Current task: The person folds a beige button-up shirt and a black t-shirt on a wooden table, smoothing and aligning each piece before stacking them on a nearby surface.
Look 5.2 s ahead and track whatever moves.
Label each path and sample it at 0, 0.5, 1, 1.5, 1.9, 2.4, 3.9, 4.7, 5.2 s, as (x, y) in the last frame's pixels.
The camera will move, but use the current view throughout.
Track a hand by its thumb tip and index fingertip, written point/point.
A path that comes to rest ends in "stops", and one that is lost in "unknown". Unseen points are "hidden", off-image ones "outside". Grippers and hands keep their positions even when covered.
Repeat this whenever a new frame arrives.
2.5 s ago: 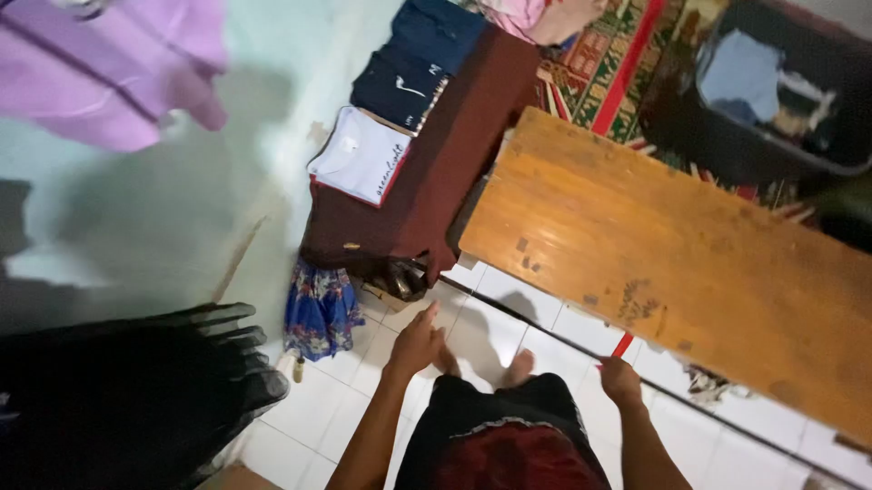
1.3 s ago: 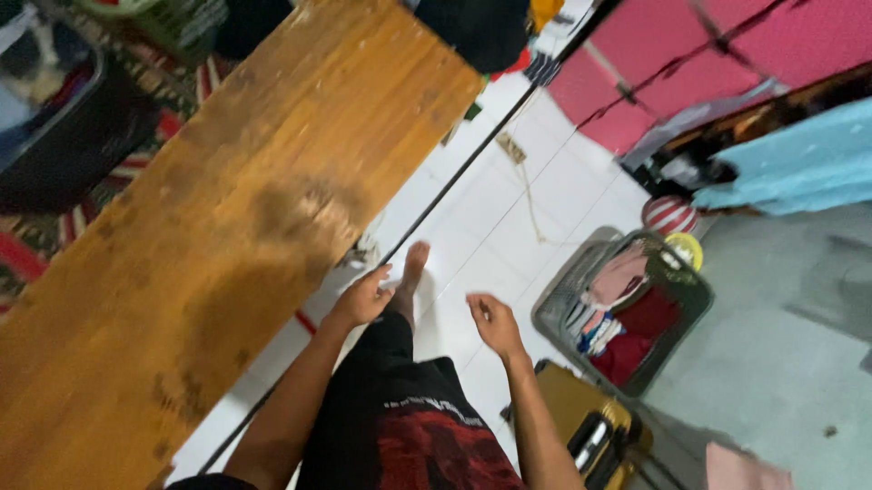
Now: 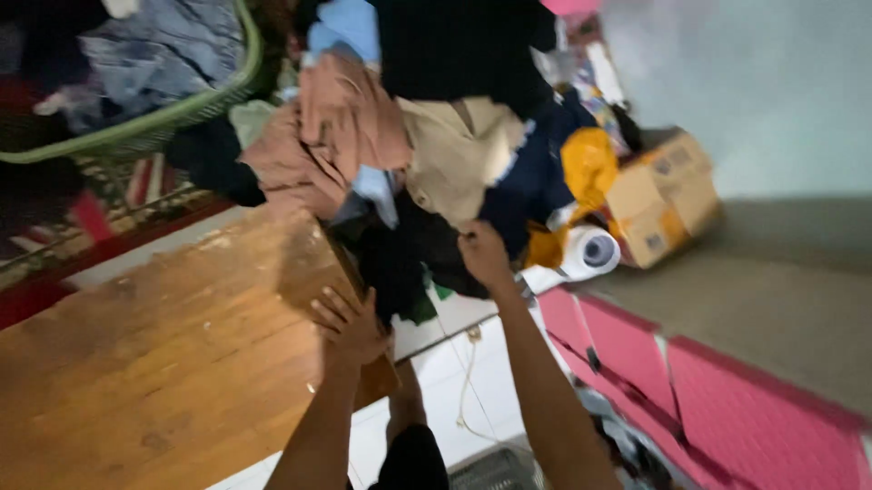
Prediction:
beige button-up shirt: (454, 155) (463, 136) (558, 241) outside outside outside outside outside outside
left hand: (379, 290)/(336, 283) (394, 333)/(378, 282) (416, 331)/(381, 292) outside/(271, 459) outside outside outside outside outside
right hand: (460, 234)/(462, 224) (463, 175)/(464, 186) (625, 276)/(595, 301) outside outside (270, 487)/(282, 463) outside outside (257, 486)/(251, 469)

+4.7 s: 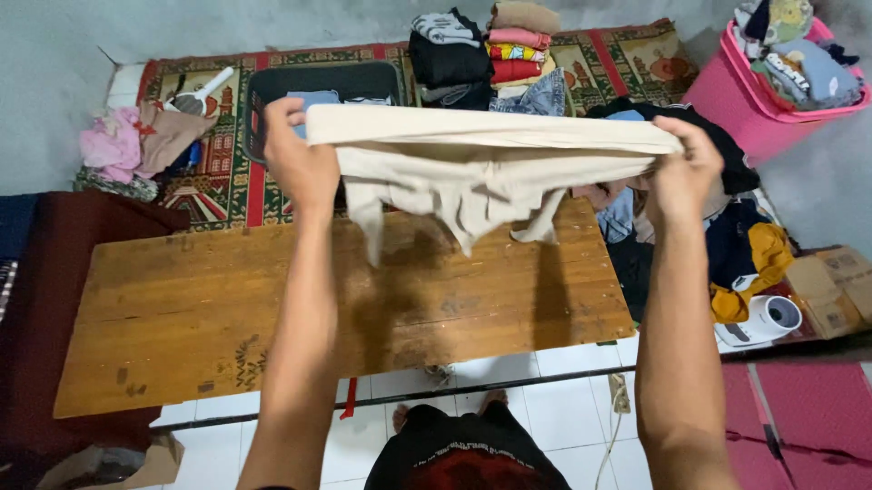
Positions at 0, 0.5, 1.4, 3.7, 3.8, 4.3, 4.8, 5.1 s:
beige button-up shirt: (477, 166) (449, 292) (445, 257) (437, 281) (436, 286) (437, 290) (517, 220) (501, 181)
left hand: (317, 127)/(300, 107) (344, 356)/(341, 347) (344, 193)/(332, 181) (368, 235)/(365, 240) (365, 239)/(362, 244) (347, 252)/(344, 245) (412, 130)/(413, 118) (398, 100)/(404, 91)
right hand: (658, 146)/(660, 120) (553, 336)/(554, 321) (568, 179)/(564, 166) (512, 212)/(508, 209) (519, 218)/(513, 219) (520, 251)/(523, 245) (668, 231)/(688, 235) (583, 317)/(597, 292)

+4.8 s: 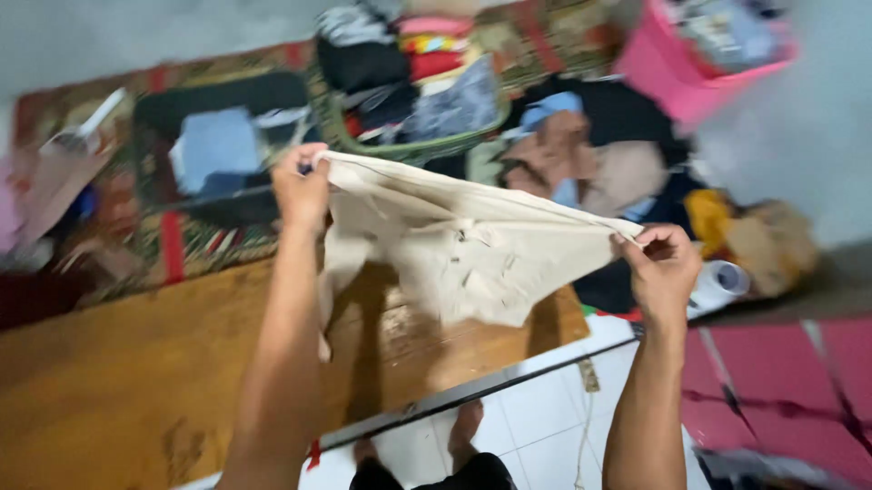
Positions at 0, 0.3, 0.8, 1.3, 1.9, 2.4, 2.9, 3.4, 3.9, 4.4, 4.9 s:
beige button-up shirt: (456, 245) (431, 212) (358, 314) (362, 306) (360, 295) (331, 290) (334, 290) (345, 287) (341, 289) (333, 290) (334, 294)
left hand: (323, 157)/(322, 143) (299, 126)/(303, 115) (252, 299)/(252, 292) (320, 405)/(295, 398) (340, 388)/(332, 380) (275, 344)/(248, 338) (276, 347)/(264, 335) (265, 345)/(256, 338) (287, 363)/(284, 341) (315, 396)/(307, 386) (306, 422)/(309, 430)
right hand: (614, 236)/(636, 239) (535, 362)/(545, 336) outside/(288, 480) (426, 393)/(426, 366) (312, 359)/(319, 336) (318, 303)/(315, 293) (323, 302)/(325, 287) (292, 341)/(289, 338) (334, 307)/(337, 289) (266, 291)/(264, 277) (238, 243)/(243, 247)

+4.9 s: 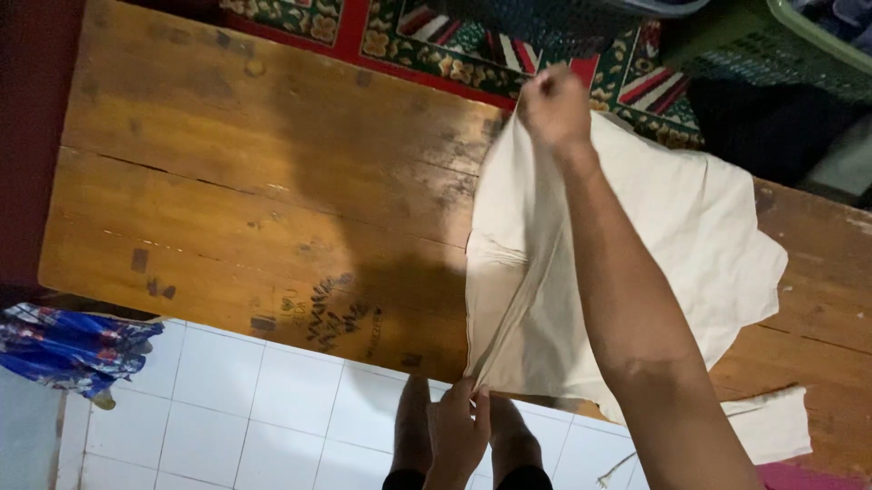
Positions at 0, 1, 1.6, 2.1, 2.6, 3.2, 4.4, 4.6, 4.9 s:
beige button-up shirt: (620, 259) (543, 259) (561, 266) (561, 266) (561, 266) (541, 268) (579, 290) (580, 271) (563, 253)
left hand: (485, 391)/(481, 397) (393, 378)/(369, 370) (503, 267)/(507, 231) (508, 303)/(516, 267) (511, 365)/(525, 330) (403, 381)/(424, 378) (419, 344)/(412, 345) (447, 282)/(433, 284) (438, 285)/(419, 252)
right hand: (530, 86)/(528, 97) (596, 336)/(630, 316) (620, 288)/(644, 254) (587, 327)/(611, 291) (572, 384)/(583, 354) (551, 433)/(555, 421) (719, 429)/(733, 392) (763, 298)/(752, 298) (650, 358)/(693, 333)

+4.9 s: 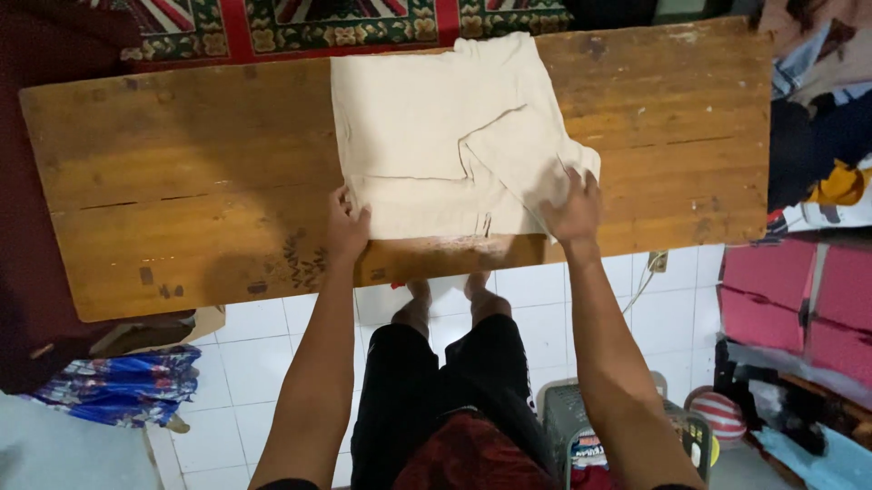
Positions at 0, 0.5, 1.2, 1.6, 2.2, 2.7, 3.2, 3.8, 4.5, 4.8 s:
left hand: (364, 204)/(343, 187) (363, 211)/(345, 200) (365, 213)/(354, 210) (357, 215)/(347, 213) (370, 203)/(350, 205) (350, 194)/(347, 202) (356, 199)/(337, 193) (456, 209)/(446, 179) (418, 213)/(404, 183) (432, 141)/(403, 122)
right hand: (545, 201)/(569, 169) (566, 208)/(575, 202) (538, 207)/(544, 205) (548, 182)/(552, 189) (536, 169)/(543, 174) (539, 147)/(543, 151) (542, 184)/(552, 176) (466, 205)/(473, 173) (523, 191)/(557, 166) (516, 179)/(556, 154)

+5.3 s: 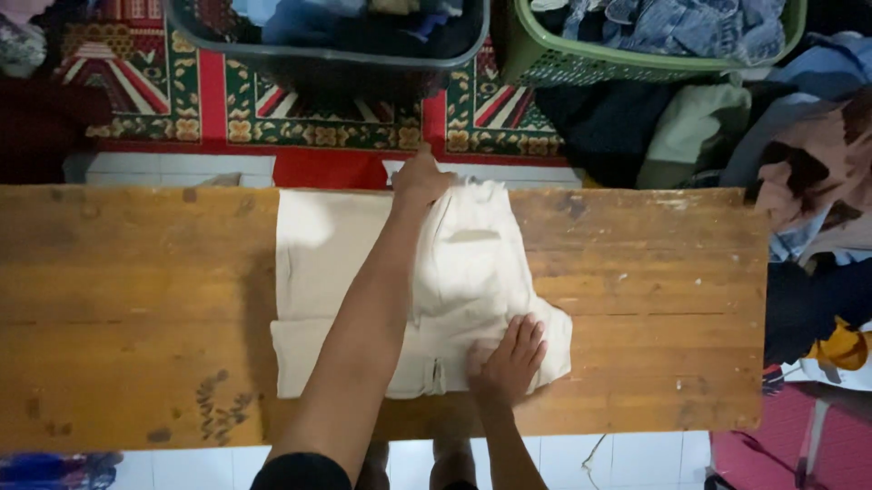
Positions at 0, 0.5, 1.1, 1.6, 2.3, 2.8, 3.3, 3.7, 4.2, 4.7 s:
beige button-up shirt: (425, 293) (424, 285) (419, 315) (411, 314) (408, 307) (405, 304) (404, 298) (407, 297) (413, 316) (404, 339)
left hand: (456, 170)/(426, 143) (426, 113)/(428, 113) (247, 429)/(261, 435) (235, 371)/(201, 343) (204, 347)/(187, 332) (216, 336)/(204, 323) (273, 336)/(264, 331) (357, 356)/(334, 324) (357, 383)/(337, 352) (332, 311)/(311, 288)
right hand: (480, 344)/(518, 317) (485, 342)/(520, 316) (480, 347)/(519, 326) (482, 354)/(513, 331) (503, 363)/(502, 362) (496, 383)/(498, 386) (427, 364)/(423, 336) (459, 366)/(474, 334) (469, 392)/(490, 361) (506, 285)/(526, 262)

